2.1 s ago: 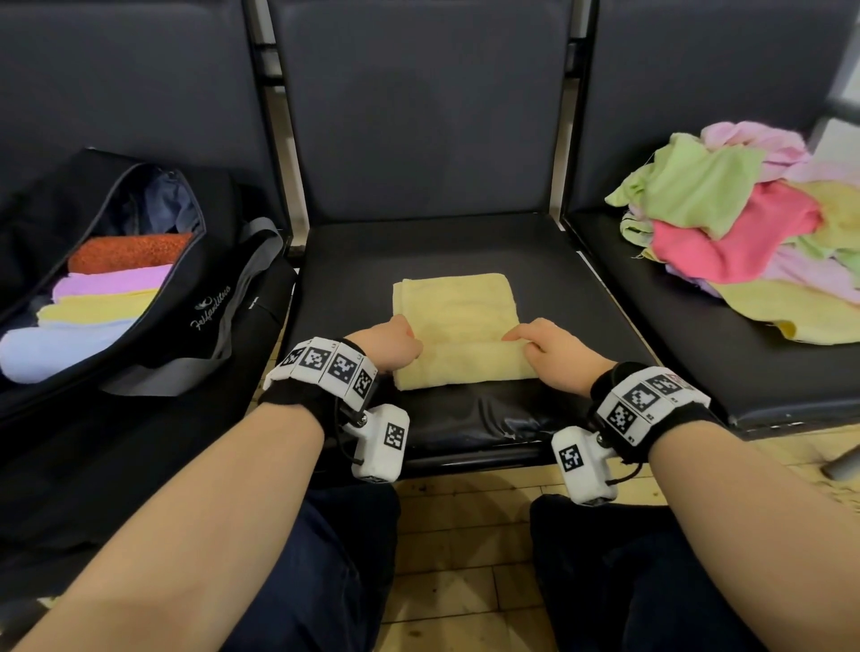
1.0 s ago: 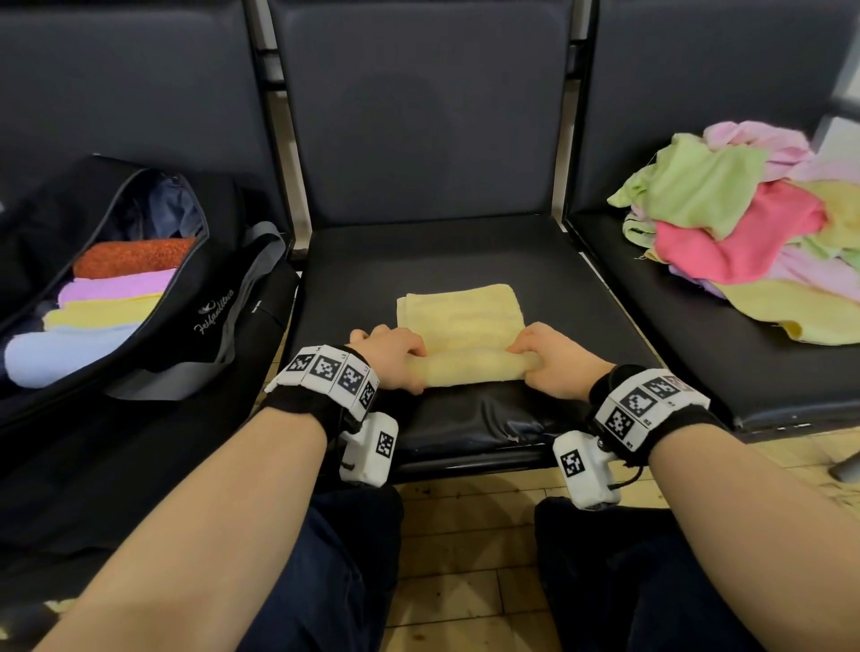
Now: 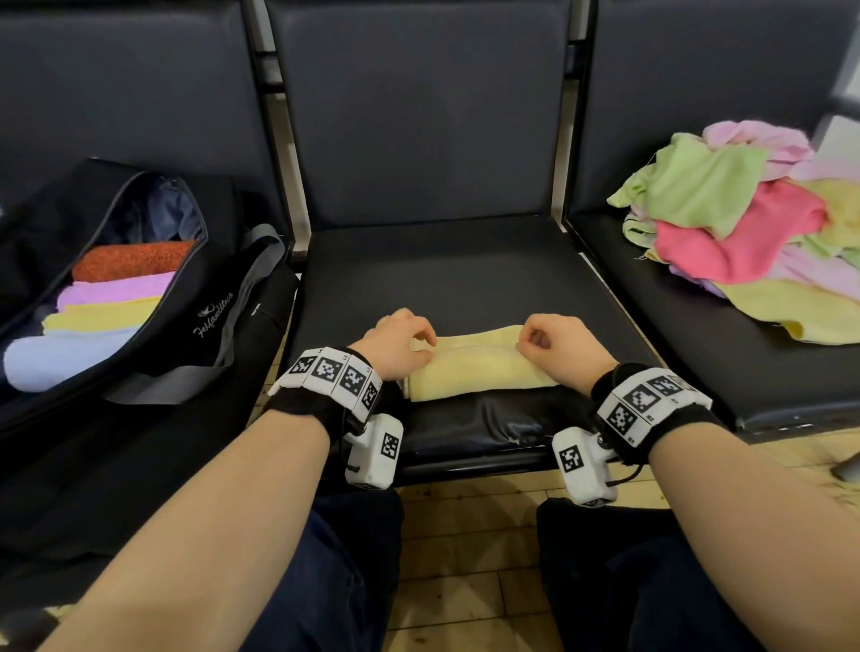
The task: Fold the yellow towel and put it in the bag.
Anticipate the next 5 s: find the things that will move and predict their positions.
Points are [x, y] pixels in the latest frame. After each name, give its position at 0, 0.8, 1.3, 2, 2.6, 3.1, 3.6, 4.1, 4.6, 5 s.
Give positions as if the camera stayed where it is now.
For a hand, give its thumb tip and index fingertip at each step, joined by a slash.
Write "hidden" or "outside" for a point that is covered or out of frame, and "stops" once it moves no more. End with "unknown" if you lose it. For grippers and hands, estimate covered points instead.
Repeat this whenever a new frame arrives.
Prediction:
pale yellow towel: [478, 364] [479, 362] [484, 367] [483, 363] [487, 352] [491, 336] [481, 349] [478, 364] [459, 323] [270, 311]
left hand: [429, 352]/[435, 349] [433, 367]/[426, 335] [434, 343]/[440, 344] [441, 395]/[438, 359] [431, 378]/[426, 346] [434, 328]/[435, 313] [437, 341]/[425, 338] [429, 375]/[434, 370] [411, 286]/[395, 301] [217, 250]/[201, 278]
right hand: [521, 343]/[524, 348] [533, 345]/[520, 342] [530, 339]/[534, 348] [539, 384]/[519, 349] [540, 359]/[545, 316] [556, 348]/[552, 324] [534, 350]/[535, 324] [533, 376]/[531, 362] [519, 330]/[517, 306] [382, 296]/[382, 279]

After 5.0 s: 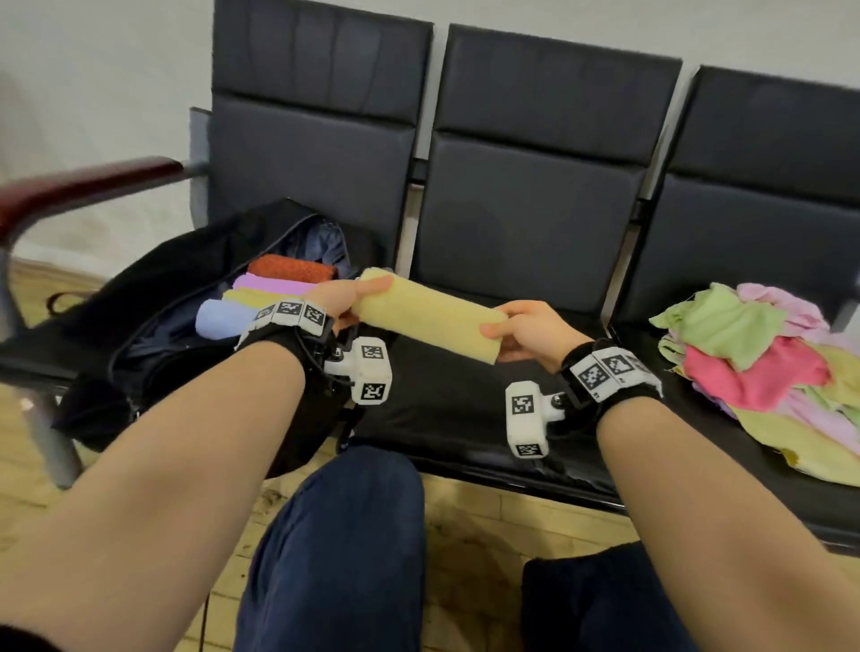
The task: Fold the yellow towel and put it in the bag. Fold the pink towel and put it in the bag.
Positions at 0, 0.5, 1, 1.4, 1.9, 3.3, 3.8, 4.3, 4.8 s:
pale yellow towel: [430, 316] [261, 268] [223, 309] [226, 322] [236, 331] [229, 327] [229, 327] [229, 327] hidden
left hand: [389, 277]/[361, 291] [233, 241]/[213, 270] [195, 298]/[184, 317] [202, 312]/[205, 313] [208, 325]/[210, 320] [247, 273]/[240, 280] [463, 315]/[453, 312] [670, 364]/[654, 353] [737, 312]/[731, 302]
right hand: [481, 331]/[480, 322] [310, 273]/[325, 273] [268, 317]/[271, 306] [261, 332]/[253, 316] [276, 338]/[268, 327] [285, 279]/[287, 279] [509, 333]/[509, 325] [733, 389]/[733, 375] [851, 376]/[849, 366]

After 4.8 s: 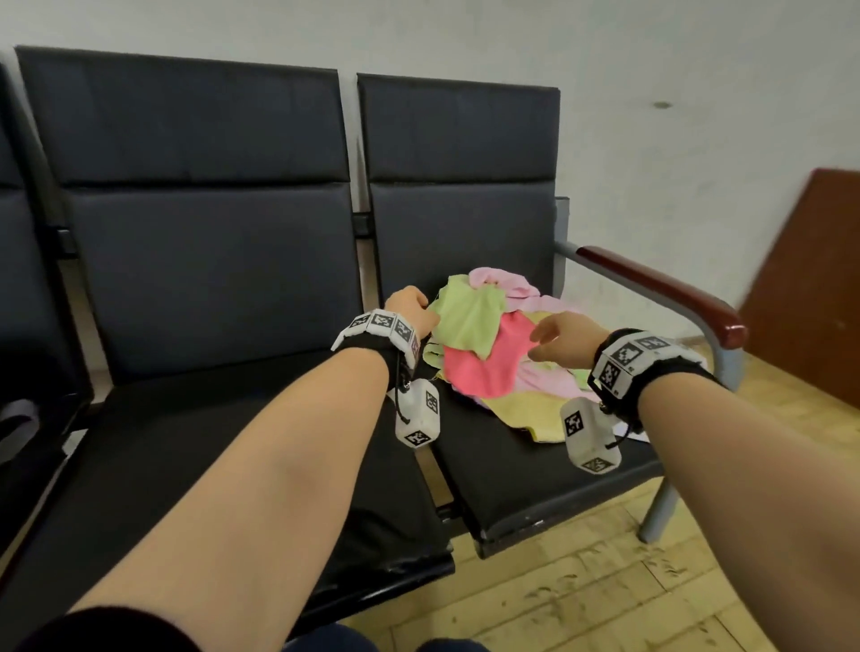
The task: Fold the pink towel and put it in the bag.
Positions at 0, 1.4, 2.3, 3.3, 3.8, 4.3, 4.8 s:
light pink towel: [504, 284] [518, 276] [434, 246] [323, 445] [291, 466] [281, 438] [278, 461]
light green towel: [468, 313] [464, 304] [448, 317] stops
left hand: [434, 319]/[429, 309] [468, 319]/[459, 312] [407, 199]/[415, 203] [246, 400]/[249, 397] [263, 408]/[271, 406] [168, 390]/[175, 391] [279, 421]/[283, 421]
right hand: [530, 353]/[532, 340] [550, 258]/[546, 255] [427, 287]/[436, 247] [286, 411]/[286, 415] [300, 435]/[299, 437] [382, 415]/[383, 413] [291, 405]/[280, 404]

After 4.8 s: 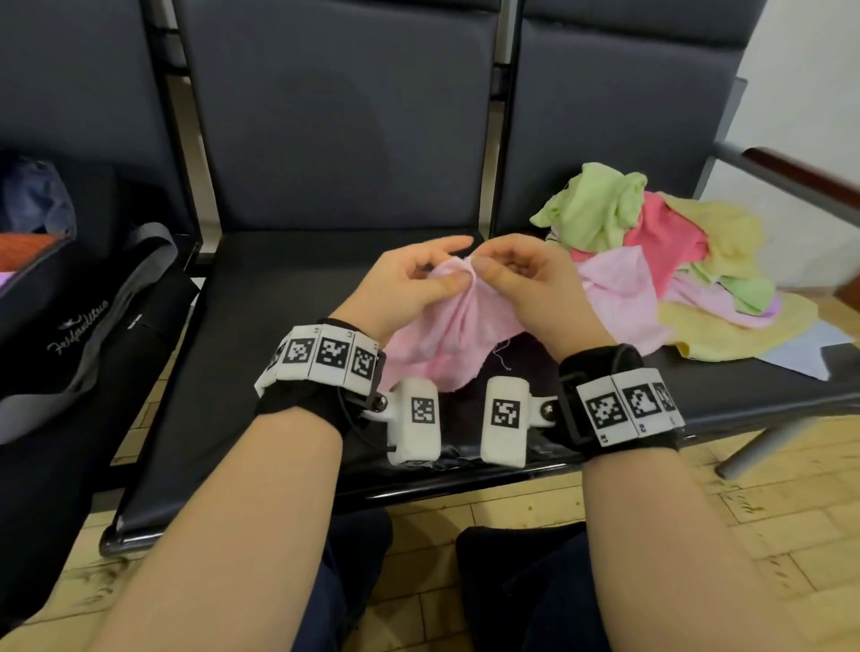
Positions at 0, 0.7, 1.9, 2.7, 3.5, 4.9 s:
light pink towel: [470, 320] [451, 293] [458, 310] [451, 332] [470, 334] [460, 301]
left hand: [463, 278]/[467, 279] [392, 219]/[396, 201] [413, 237]/[417, 236] [423, 235]/[434, 237] [469, 274]/[485, 267] [431, 222]/[436, 218]
right hand: [477, 262]/[471, 257] [517, 302]/[516, 302] [509, 307]/[492, 311] [478, 274]/[468, 277] [486, 257]/[487, 261] [557, 256]/[541, 243]

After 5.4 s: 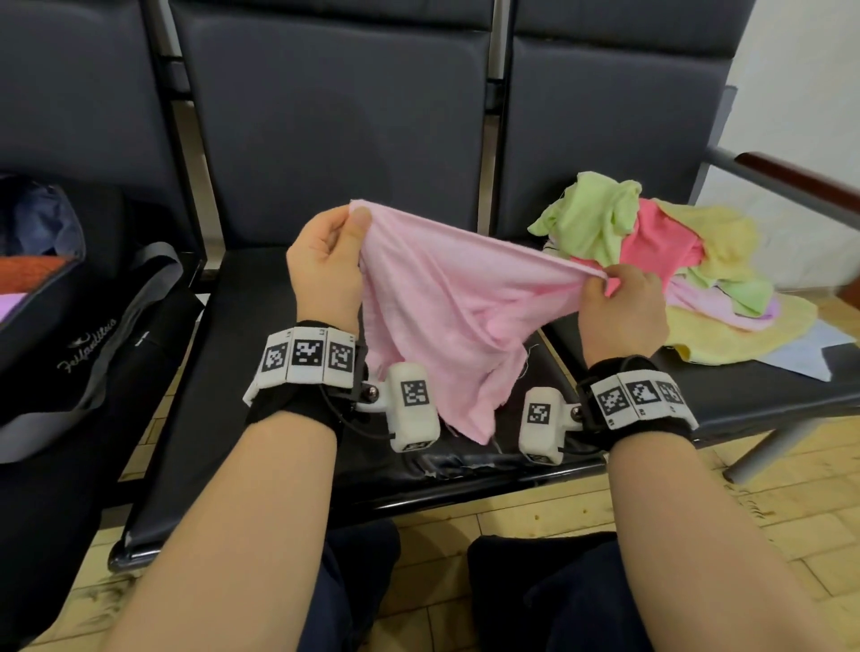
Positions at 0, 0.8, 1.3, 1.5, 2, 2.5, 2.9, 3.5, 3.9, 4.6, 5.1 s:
light pink towel: [454, 307] [450, 320] [440, 321] [437, 322] [436, 322] [448, 308] [513, 215] [562, 213] [579, 265] [508, 333] [487, 342]
left hand: [359, 210]/[362, 206] [335, 234]/[348, 226] [311, 234]/[315, 228] [309, 233]/[311, 227] [306, 238]/[309, 230] [326, 220]/[327, 210] outside outside outside outside outside
right hand: [605, 278]/[604, 269] [609, 302]/[605, 287] [581, 313]/[576, 303] [573, 311]/[578, 315] [584, 307]/[573, 304] [630, 283]/[635, 278] [812, 106]/[814, 94] outside outside outside/[599, 3] outside

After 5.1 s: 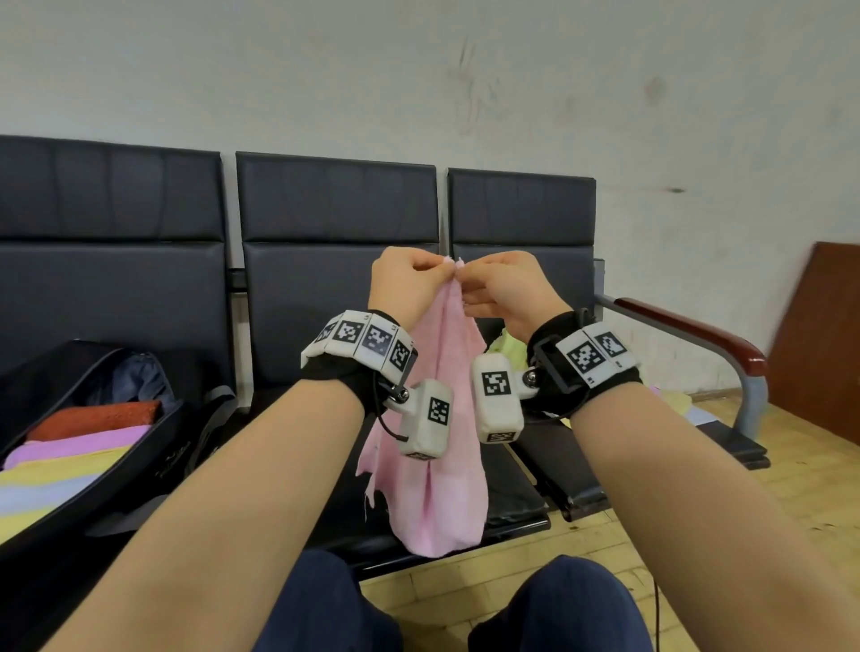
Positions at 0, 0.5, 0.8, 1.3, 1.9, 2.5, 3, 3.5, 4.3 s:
light pink towel: [441, 410] [446, 404] [444, 415] [448, 402] [463, 349] [454, 407] [404, 316] [395, 433] [396, 445]
left hand: [451, 259]/[451, 260] [470, 288]/[456, 271] [454, 285]/[453, 281] [434, 271]/[444, 264] [402, 249]/[404, 245] [387, 227]/[387, 237] [363, 293]/[365, 281] [359, 482]/[362, 475] [374, 487]/[362, 497]
right hand: [460, 278]/[454, 280] [490, 309]/[448, 288] [463, 297]/[454, 298] [476, 358]/[472, 350] [507, 259]/[520, 264] [501, 234]/[513, 243] [450, 307]/[454, 299] [448, 483]/[451, 475] [450, 475]/[451, 475]

